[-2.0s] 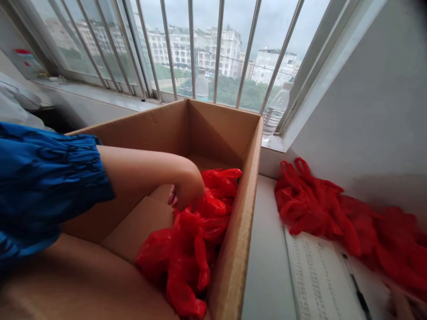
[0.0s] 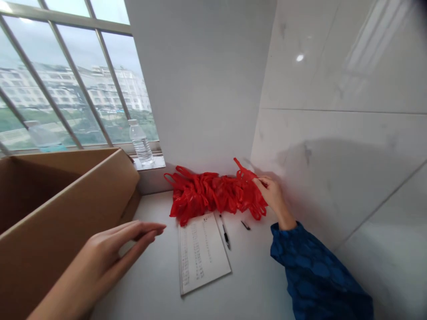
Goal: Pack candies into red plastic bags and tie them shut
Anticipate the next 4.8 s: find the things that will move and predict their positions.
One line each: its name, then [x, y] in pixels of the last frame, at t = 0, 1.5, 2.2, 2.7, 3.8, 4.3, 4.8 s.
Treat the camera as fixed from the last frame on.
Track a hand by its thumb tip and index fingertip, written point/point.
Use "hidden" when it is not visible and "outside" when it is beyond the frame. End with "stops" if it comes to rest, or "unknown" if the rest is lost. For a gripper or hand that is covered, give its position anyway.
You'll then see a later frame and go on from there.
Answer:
red plastic bag of candies: [250, 185] [193, 239] [190, 246] [192, 246] [190, 235] [190, 243] [189, 259]
right hand: [255, 180]/[253, 181] [203, 229]/[204, 232] [210, 234]/[216, 233] [205, 233]/[203, 230] [215, 223]/[215, 217] [226, 209]/[226, 198] [201, 265]/[200, 260]

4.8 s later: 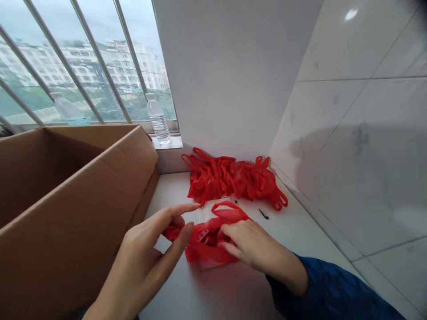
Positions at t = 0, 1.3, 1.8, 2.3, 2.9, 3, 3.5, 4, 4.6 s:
red plastic bag of candies: [212, 240] [223, 245] [223, 246] [223, 248] [221, 247] [220, 248] [217, 250] [214, 250] [225, 246]
left hand: [190, 230]/[194, 208] [191, 235]/[205, 219] [193, 236]/[209, 222] [189, 233]/[206, 218] [189, 232]/[202, 215] [188, 233]/[201, 217] [190, 237]/[202, 219] [191, 241]/[203, 227] [189, 237]/[199, 220]
right hand: [221, 245]/[220, 240] [236, 236]/[233, 232] [233, 231]/[222, 227] [237, 230]/[232, 232] [236, 226]/[227, 227] [232, 231]/[226, 230] [220, 238]/[217, 240] unknown

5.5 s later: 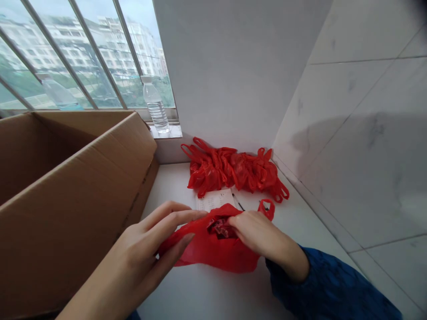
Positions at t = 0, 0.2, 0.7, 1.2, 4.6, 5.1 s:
red plastic bag of candies: [219, 242] [221, 241] [229, 242] [221, 211] [221, 227] [224, 226]
left hand: [187, 235]/[203, 219] [185, 238]/[201, 221] [188, 245]/[214, 229] [168, 184]/[169, 177] [190, 223]/[195, 195] [182, 218]/[162, 232]
right hand: [237, 227]/[234, 234] [237, 233]/[234, 233] [258, 240]/[255, 229] [249, 220]/[239, 184] [243, 208]/[236, 206] [281, 217]/[289, 225]

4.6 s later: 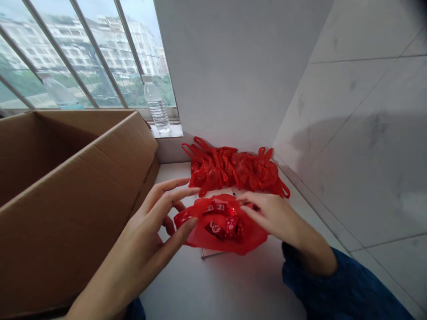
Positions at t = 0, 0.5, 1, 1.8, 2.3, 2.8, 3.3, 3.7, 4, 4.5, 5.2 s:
red plastic bag of candies: [223, 226] [226, 224] [233, 234] [212, 216] [216, 225] [216, 233] [211, 231] [212, 233] [212, 234] [215, 220] [210, 224]
left hand: [192, 221]/[197, 194] [183, 216]/[163, 230] [130, 173]/[137, 173] [161, 169]/[164, 165] [175, 179]/[187, 187] [218, 199]/[210, 194] [204, 190]/[209, 183] [207, 192]/[214, 186] [216, 201]/[218, 194] [191, 182]/[185, 177] [208, 197]/[203, 183]
right hand: [244, 207]/[237, 205] [281, 216]/[289, 224] [318, 171]/[312, 178] [254, 168]/[256, 172] [257, 164]/[252, 170] [222, 186]/[206, 184] [224, 198]/[217, 200] [229, 203]/[220, 210] [226, 204]/[218, 211] [254, 216]/[252, 216] [214, 203]/[213, 200]

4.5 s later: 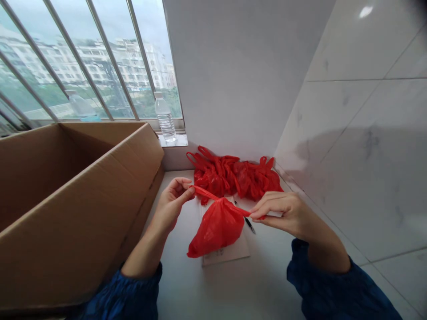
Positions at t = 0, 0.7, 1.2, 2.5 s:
red plastic bag of candies: [218, 226] [213, 229] [216, 216] [214, 235]
left hand: [196, 189]/[190, 184] [212, 203]/[207, 190] [215, 202]/[220, 199] [222, 227]/[226, 217]
right hand: [255, 222]/[252, 222] [217, 209]/[215, 206] [219, 214]/[220, 183] [218, 239]/[217, 207]

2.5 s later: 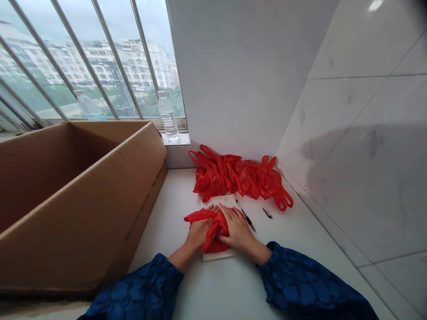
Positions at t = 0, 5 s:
right hand: [218, 235]/[218, 205] [268, 192]/[265, 197]

